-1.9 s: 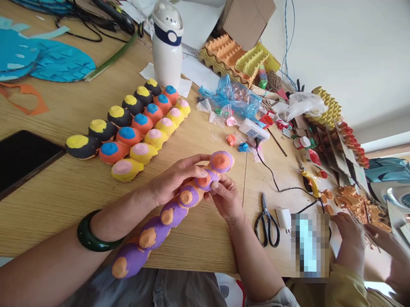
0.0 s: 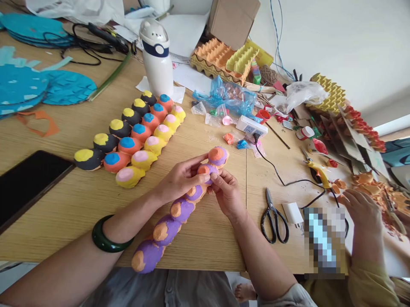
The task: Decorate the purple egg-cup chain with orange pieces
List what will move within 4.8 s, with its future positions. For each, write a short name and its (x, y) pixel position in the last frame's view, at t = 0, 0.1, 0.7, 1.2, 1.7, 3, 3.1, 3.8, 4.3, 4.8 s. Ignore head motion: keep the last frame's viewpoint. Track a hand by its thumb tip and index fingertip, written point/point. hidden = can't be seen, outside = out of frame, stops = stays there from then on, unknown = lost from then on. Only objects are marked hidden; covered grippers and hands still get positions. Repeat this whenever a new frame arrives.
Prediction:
purple egg-cup chain: (183, 208) (184, 208) (186, 210) (188, 213) (191, 217) (189, 220) (186, 219) (184, 219) stops
left hand: (213, 175)/(218, 154) (214, 178)/(218, 156) (210, 170)/(218, 155) (211, 172)/(214, 156) (211, 169)/(215, 154) (211, 171)/(217, 154) (213, 177)/(218, 155) (211, 183)/(220, 166) (210, 179)/(219, 169) (208, 178)/(220, 172)
right hand: (212, 173)/(211, 178) (212, 173)/(211, 178) (217, 171)/(213, 174) (217, 169)/(216, 175) (218, 171)/(220, 178) (221, 176)/(218, 180) (221, 178)/(217, 181) (219, 190)/(213, 188) (215, 190)/(211, 189) (214, 191)/(211, 191)

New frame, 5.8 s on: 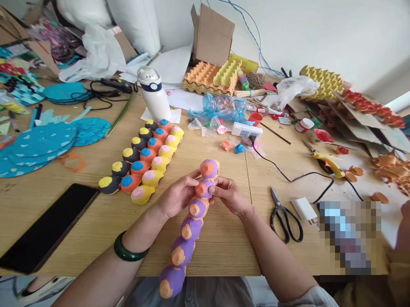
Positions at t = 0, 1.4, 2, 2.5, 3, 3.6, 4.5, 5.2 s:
purple egg-cup chain: (191, 226) (190, 230) (193, 231) (194, 220) (190, 204) (198, 204) stops
left hand: (201, 181)/(213, 173) (203, 187)/(213, 181) (201, 188)/(211, 180) (203, 172)/(212, 168) (196, 168)/(196, 161) (192, 166)/(195, 165) (188, 166)/(193, 166) (194, 172)/(197, 167)
right hand: (209, 190)/(210, 191) (203, 197)/(208, 196) (205, 194)/(209, 194) (211, 182)/(209, 183) (211, 177)/(210, 175) (231, 165)/(226, 164) (216, 175)/(212, 178) (208, 181)/(205, 179)

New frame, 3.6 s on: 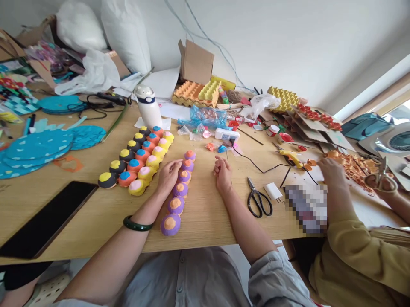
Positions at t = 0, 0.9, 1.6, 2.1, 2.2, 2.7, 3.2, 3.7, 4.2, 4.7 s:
left hand: (182, 162)/(184, 162) (179, 162)/(183, 163) (184, 167)/(186, 164) (194, 163)/(198, 158) (197, 166)/(200, 161) (197, 170)/(200, 168) (196, 169)/(198, 172) (197, 170)/(201, 169) (197, 171)/(200, 171) (193, 168)/(198, 168)
right hand: (214, 160)/(210, 160) (202, 168)/(199, 172) (196, 174)/(193, 173) (202, 162)/(201, 161) (201, 163)/(201, 161) (201, 166)/(199, 166) (198, 171)/(197, 171) (198, 169)/(198, 173) (199, 168)/(198, 176) (201, 169)/(200, 168)

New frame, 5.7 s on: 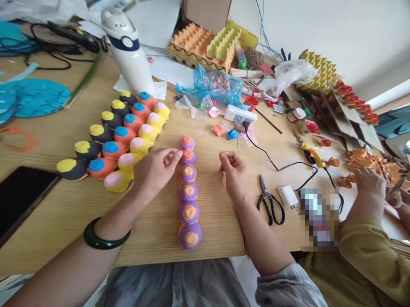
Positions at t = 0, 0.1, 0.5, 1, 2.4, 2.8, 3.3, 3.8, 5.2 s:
purple egg-cup chain: (188, 192) (188, 192) (185, 193) (189, 207) (175, 208) (176, 205) (183, 208) stops
left hand: (181, 152)/(179, 153) (183, 153)/(180, 149) (195, 162)/(190, 144) (201, 166)/(203, 159) (195, 160)/(203, 149) (198, 158)/(202, 146) (194, 161)/(201, 145) (198, 165)/(202, 148) (198, 162)/(202, 149)
right hand: (221, 150)/(222, 155) (210, 155)/(211, 160) (199, 158)/(201, 161) (203, 165)/(202, 165) (207, 160)/(205, 164) (203, 163)/(207, 172) (206, 162)/(209, 173) (204, 165)/(206, 174) (205, 163)/(210, 174)

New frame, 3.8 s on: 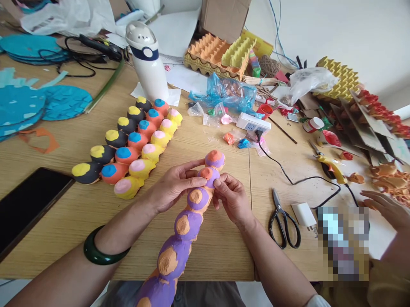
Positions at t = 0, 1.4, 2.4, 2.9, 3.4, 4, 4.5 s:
purple egg-cup chain: (187, 226) (188, 222) (181, 220) (180, 216) (182, 216) (194, 222) (186, 224)
left hand: (209, 179)/(214, 160) (209, 176)/(213, 161) (208, 175)/(209, 172) (212, 179)/(216, 171) (211, 176)/(216, 171) (208, 171)/(214, 170) (209, 177)/(213, 172)

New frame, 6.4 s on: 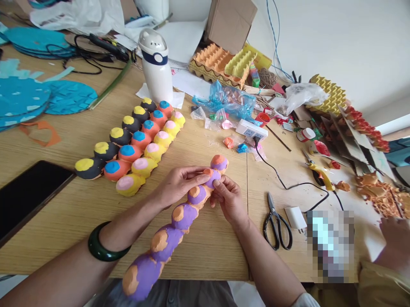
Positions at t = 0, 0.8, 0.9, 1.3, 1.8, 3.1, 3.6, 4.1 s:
purple egg-cup chain: (183, 218) (187, 220) (190, 221) (189, 223) (190, 225) (180, 225) (182, 220) (183, 218)
left hand: (213, 175)/(215, 171) (212, 177)/(211, 167) (211, 178)/(210, 167) (212, 179)/(211, 168) (213, 179)/(215, 169) (207, 170)/(209, 179) (212, 175)/(212, 172) (215, 182)/(213, 173)

